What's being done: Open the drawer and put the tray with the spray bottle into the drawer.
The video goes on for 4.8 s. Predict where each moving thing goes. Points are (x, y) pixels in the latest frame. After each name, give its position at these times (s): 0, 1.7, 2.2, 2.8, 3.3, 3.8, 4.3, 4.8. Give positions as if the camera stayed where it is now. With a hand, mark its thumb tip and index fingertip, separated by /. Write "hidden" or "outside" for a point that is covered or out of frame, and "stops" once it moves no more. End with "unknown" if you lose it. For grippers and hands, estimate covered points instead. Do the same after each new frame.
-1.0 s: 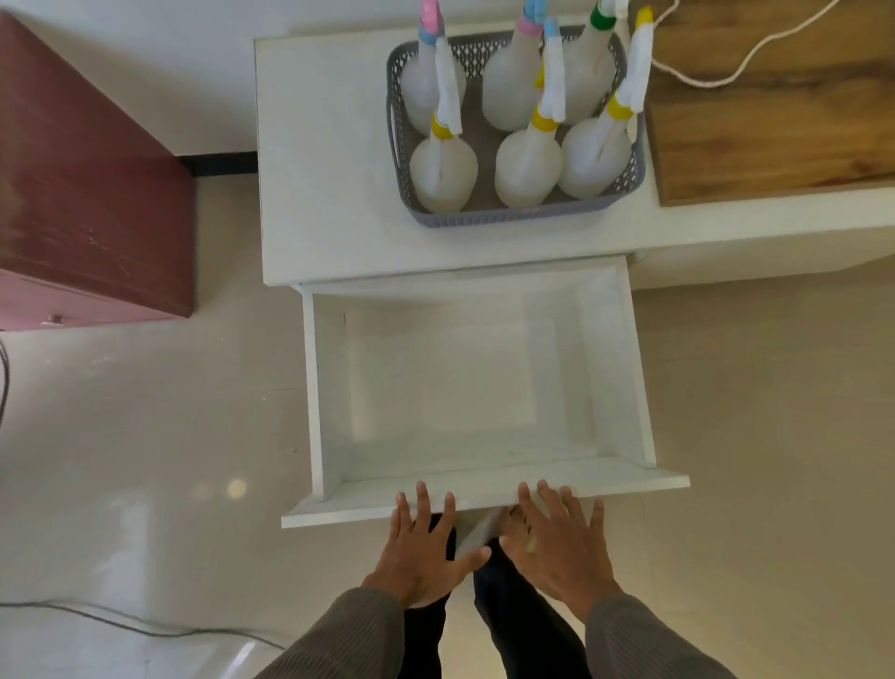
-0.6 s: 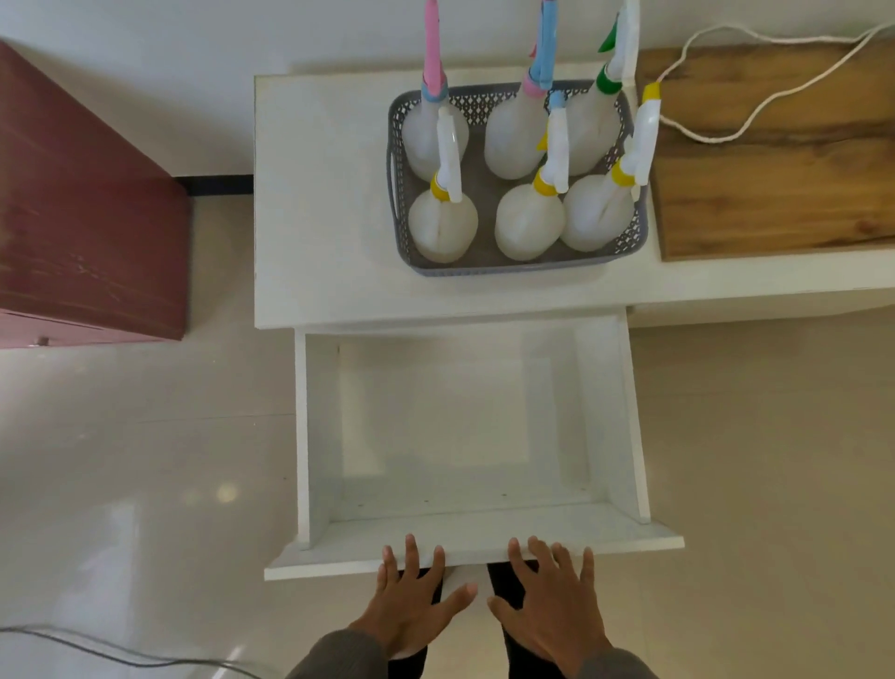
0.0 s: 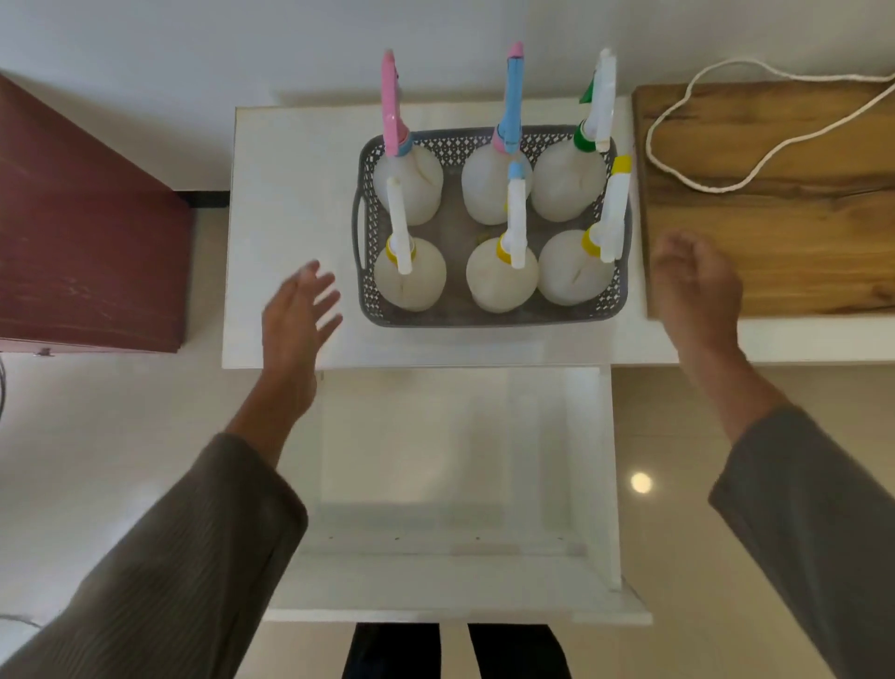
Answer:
gray plastic tray with six spray bottles: (491, 228) (488, 225) (476, 274) (448, 455) (454, 471) (449, 452) stops
left hand: (313, 274)/(325, 267) (354, 205)/(376, 214) (323, 245)/(345, 253) (297, 424)/(325, 431) (331, 457)/(350, 464) (348, 444)/(365, 446) (351, 447)/(367, 447) (356, 447)/(372, 447)

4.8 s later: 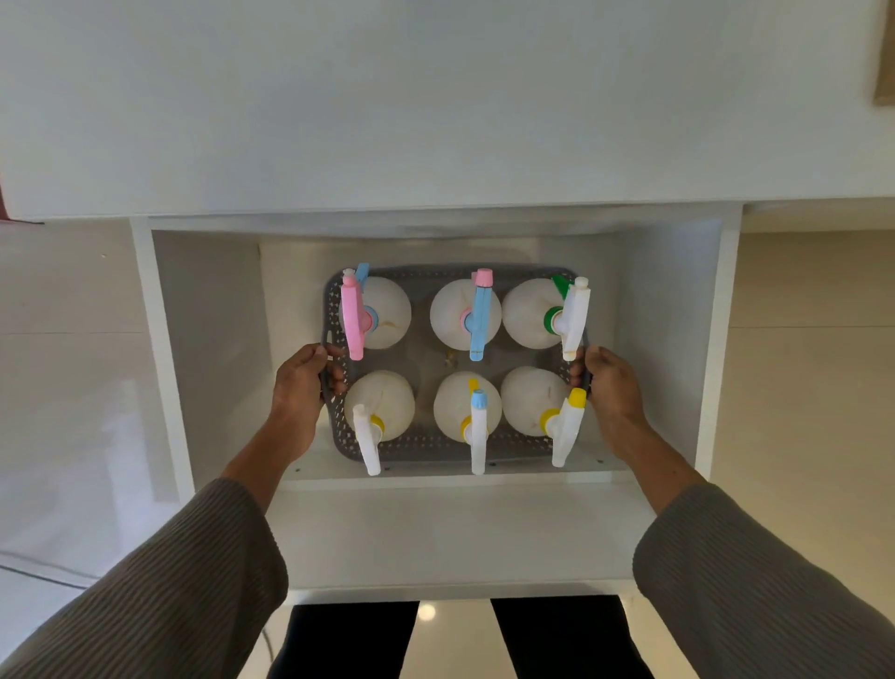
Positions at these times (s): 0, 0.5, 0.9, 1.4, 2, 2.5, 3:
gray plastic tray with six spray bottles: (454, 364) (455, 371) (423, 436) stops
white wooden drawer: (442, 396) (442, 396) (442, 396) (442, 396) (437, 382) (435, 309) (436, 276)
left hand: (318, 355)/(342, 356) (314, 360)/(331, 356) (319, 445)/(317, 417) (382, 654)/(374, 578) (395, 634)/(377, 555) (399, 556)/(374, 475) (393, 472)/(364, 376)
right hand: (589, 353)/(568, 362) (592, 354)/(567, 361) (593, 404)/(588, 395) (486, 636)/(499, 568) (476, 633)/(507, 557) (472, 560)/(501, 477) (476, 470)/(502, 376)

